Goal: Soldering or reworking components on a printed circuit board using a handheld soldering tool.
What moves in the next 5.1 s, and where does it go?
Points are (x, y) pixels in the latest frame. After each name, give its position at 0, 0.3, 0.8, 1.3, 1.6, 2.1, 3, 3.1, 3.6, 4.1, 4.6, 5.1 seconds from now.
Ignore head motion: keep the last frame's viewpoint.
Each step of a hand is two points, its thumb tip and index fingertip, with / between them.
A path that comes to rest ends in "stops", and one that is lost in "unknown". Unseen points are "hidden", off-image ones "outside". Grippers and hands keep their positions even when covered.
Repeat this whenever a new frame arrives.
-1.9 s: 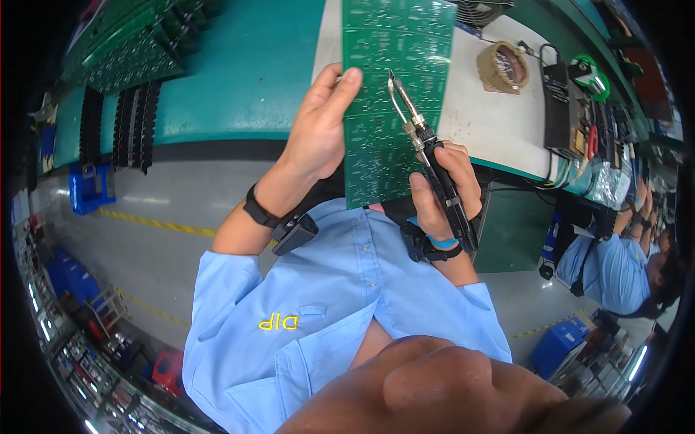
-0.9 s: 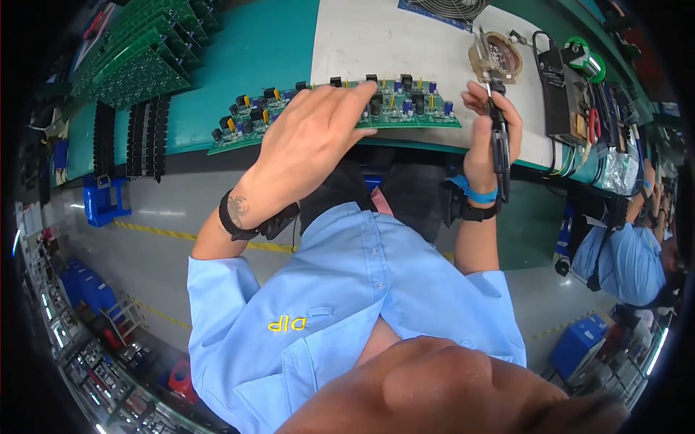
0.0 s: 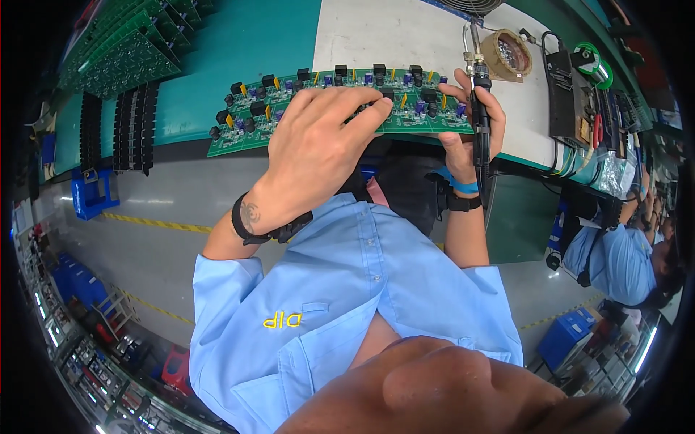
green circuit board panel: (342, 106) (338, 108) (334, 105) (331, 106) (328, 106) (338, 104) (329, 102) (317, 98) (301, 80) (260, 109) (130, 181) (120, 148)
left hand: (364, 129)/(383, 105) (342, 144)/(344, 93) (272, 151)/(231, 108) (277, 153)/(225, 106) (276, 156)/(221, 107) (289, 120)/(267, 48) (319, 87)/(317, 48) (303, 89)/(302, 45) (274, 87)/(262, 50) (226, 103)/(217, 96) (93, 201)/(97, 185) (83, 164)/(90, 154)

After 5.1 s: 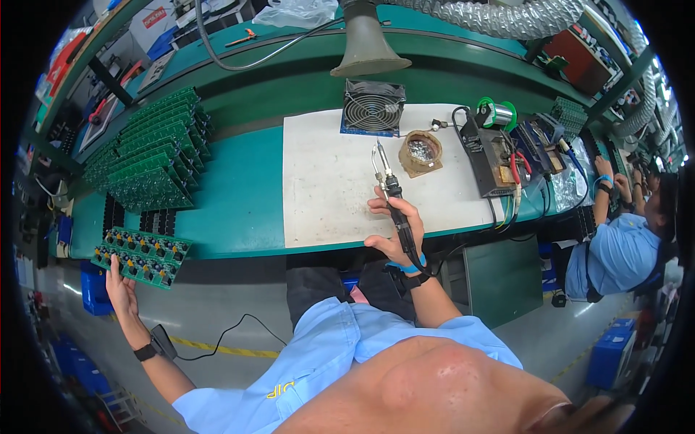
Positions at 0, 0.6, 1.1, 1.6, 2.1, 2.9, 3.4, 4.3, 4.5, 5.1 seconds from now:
green circuit board panel: (142, 256) (147, 237) (140, 236) (146, 202) (144, 196) (147, 207) (151, 202) (144, 208) stops
left hand: (111, 258)/(116, 252) (120, 235)/(124, 234) (114, 236)/(119, 238) (108, 229)/(112, 225) (113, 205)/(108, 207) (135, 204)/(123, 184) (145, 207)/(124, 185) (117, 209)/(110, 215) (110, 208)/(110, 208) (89, 181)/(89, 179)

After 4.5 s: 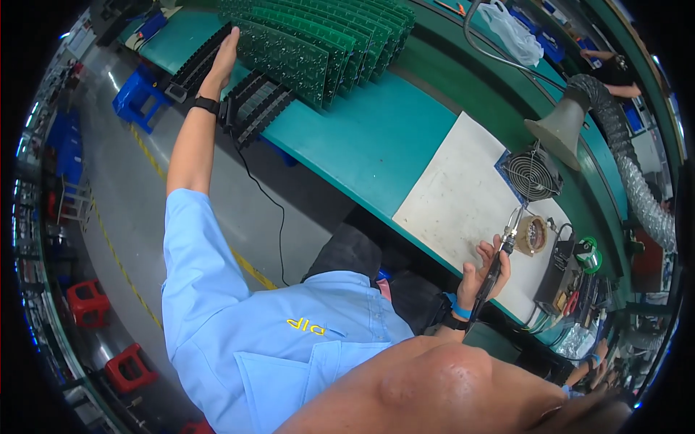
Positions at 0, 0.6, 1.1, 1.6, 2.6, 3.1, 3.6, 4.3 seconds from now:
black soldering iron with feed tube: (501, 257) (501, 259) (501, 258) (496, 258) (498, 258) (516, 281) (504, 272) (507, 272)
green circuit board panel: hidden hidden outside outside (330, 43) (434, 205) (436, 217) (422, 209)
left hand: (240, 28)/(235, 29) outside outside (231, 4)/(239, 0) (271, 46)/(316, 22) (414, 207)/(455, 210) (402, 209)/(418, 182) (375, 185)/(357, 133)
right hand: (465, 266)/(504, 251) (465, 263)/(505, 253) (460, 263)/(502, 254) (458, 263)/(498, 254) (473, 257)/(503, 248) (469, 284)/(518, 269) (452, 284)/(502, 260) (461, 287)/(508, 266)

